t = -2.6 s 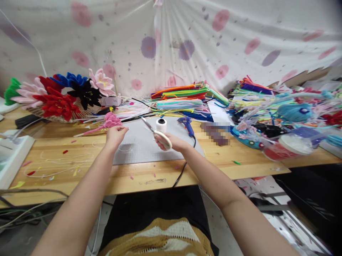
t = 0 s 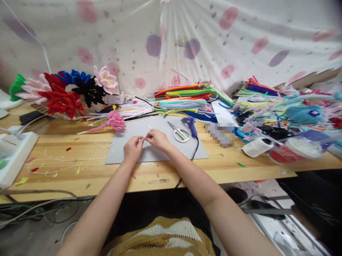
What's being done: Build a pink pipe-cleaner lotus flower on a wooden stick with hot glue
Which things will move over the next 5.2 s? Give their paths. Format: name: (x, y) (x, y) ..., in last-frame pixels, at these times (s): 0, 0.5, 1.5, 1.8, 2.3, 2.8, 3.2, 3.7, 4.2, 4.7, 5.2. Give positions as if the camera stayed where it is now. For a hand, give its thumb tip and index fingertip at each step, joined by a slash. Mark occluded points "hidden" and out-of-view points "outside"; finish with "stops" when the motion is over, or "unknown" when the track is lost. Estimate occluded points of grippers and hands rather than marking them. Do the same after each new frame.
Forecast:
length of white thread: (77, 159) (144, 118) (134, 95) (141, 93) (140, 105) (139, 110) (140, 115) (153, 119) (154, 128) (150, 122) (136, 145)
left hand: (144, 139)/(144, 139) (117, 126)/(119, 130) (89, 92)/(99, 94) (108, 78)/(116, 72) (146, 62)/(147, 62) (107, 92)/(107, 96) (103, 106)/(99, 104) (150, 110)/(151, 111) (157, 125)/(158, 129) (141, 131)/(142, 138) (141, 119)/(143, 121)
right hand: (145, 138)/(146, 140) (182, 117)/(182, 119) (181, 91)/(179, 101) (166, 100)/(163, 107) (132, 129)/(133, 136) (173, 125)/(176, 132) (180, 123)/(182, 129) (156, 115)/(154, 118) (156, 115)/(151, 118) (163, 108)/(159, 109) (145, 129)/(150, 130)

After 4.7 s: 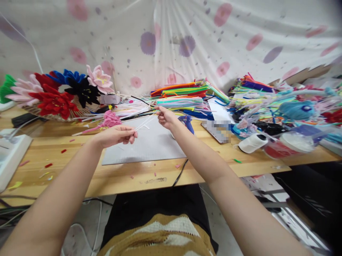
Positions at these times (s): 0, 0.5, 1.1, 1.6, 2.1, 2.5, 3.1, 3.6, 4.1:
length of white thread: (145, 122) (132, 145) (136, 144) (139, 146) (151, 133) (155, 130) (156, 129) (156, 130) (141, 121)
left hand: (137, 131)/(137, 138) (135, 118)/(138, 120) (140, 121)/(143, 123) (142, 124)/(148, 126) (152, 132)/(154, 137) (153, 137)/(154, 140) (150, 139)/(151, 143) (148, 140)/(149, 144) (108, 126)/(106, 129)
right hand: (159, 107)/(155, 108) (141, 129)/(146, 130) (144, 137)/(146, 137) (143, 131)/(144, 134) (153, 124)/(151, 126) (161, 118)/(159, 120) (167, 114)/(165, 115) (169, 113)/(167, 114) (176, 108)/(177, 113)

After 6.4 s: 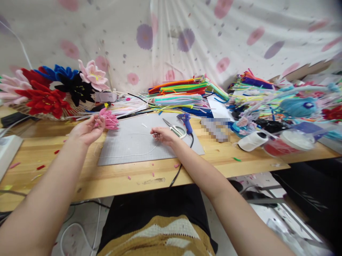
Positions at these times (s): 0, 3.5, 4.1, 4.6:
length of white thread: (131, 154) (127, 150) (118, 147) (119, 147)
right hand: (152, 129)/(153, 131) (179, 130)/(180, 128) (157, 127)/(158, 125) (171, 131)/(173, 127)

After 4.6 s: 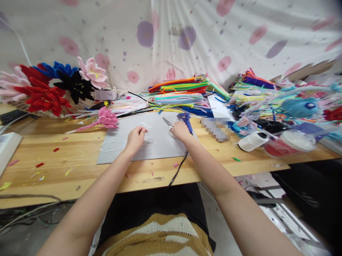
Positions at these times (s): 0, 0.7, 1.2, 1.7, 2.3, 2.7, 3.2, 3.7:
white-handled scissors: (172, 128) (165, 130) (160, 133) (165, 130) (169, 131) stops
length of white thread: (119, 145) (118, 145) (118, 144) (117, 145) (117, 145) (147, 121) (141, 137) (140, 138)
left hand: (145, 129)/(147, 132) (138, 126)/(142, 128) (139, 126)/(143, 128) (140, 128)/(143, 131) (145, 130)/(148, 132) (138, 129)/(140, 132) (136, 134)/(138, 137) (137, 135)/(139, 139)
right hand: (171, 130)/(173, 126) (166, 124)/(163, 131) (163, 123)/(158, 136) (162, 125)/(161, 133) (153, 128)/(152, 124) (172, 101)/(171, 102) (146, 122)/(146, 123) (138, 137)/(137, 133)

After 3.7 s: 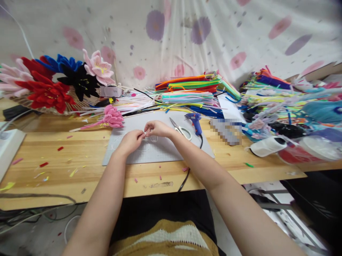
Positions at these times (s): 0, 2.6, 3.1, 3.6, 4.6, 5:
length of white thread: (147, 139) (119, 78) (124, 107) (140, 133) (158, 132) (147, 138)
right hand: (146, 138)/(144, 134) (147, 30)/(150, 31) (145, 96)/(144, 95) (145, 97)/(149, 102) (172, 116)/(171, 118) (153, 130)/(153, 133)

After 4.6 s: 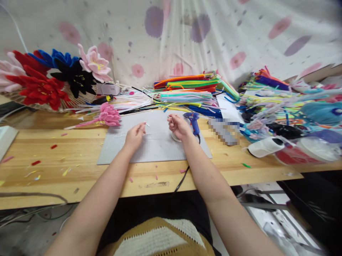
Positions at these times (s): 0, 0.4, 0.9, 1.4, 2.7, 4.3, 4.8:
length of white thread: (155, 131) (144, 137) (144, 137) (147, 134) (149, 139) (137, 124) (139, 128)
left hand: (145, 128)/(148, 126) (144, 127)/(137, 119) (150, 129)/(146, 122) (144, 127)/(141, 122) (153, 135)/(148, 122) unknown
right hand: (170, 115)/(169, 117) (151, 129)/(150, 132) (148, 135)/(146, 136) (150, 133)/(150, 131) (153, 132)/(152, 132) (178, 115)/(181, 117) (180, 115)/(182, 116)

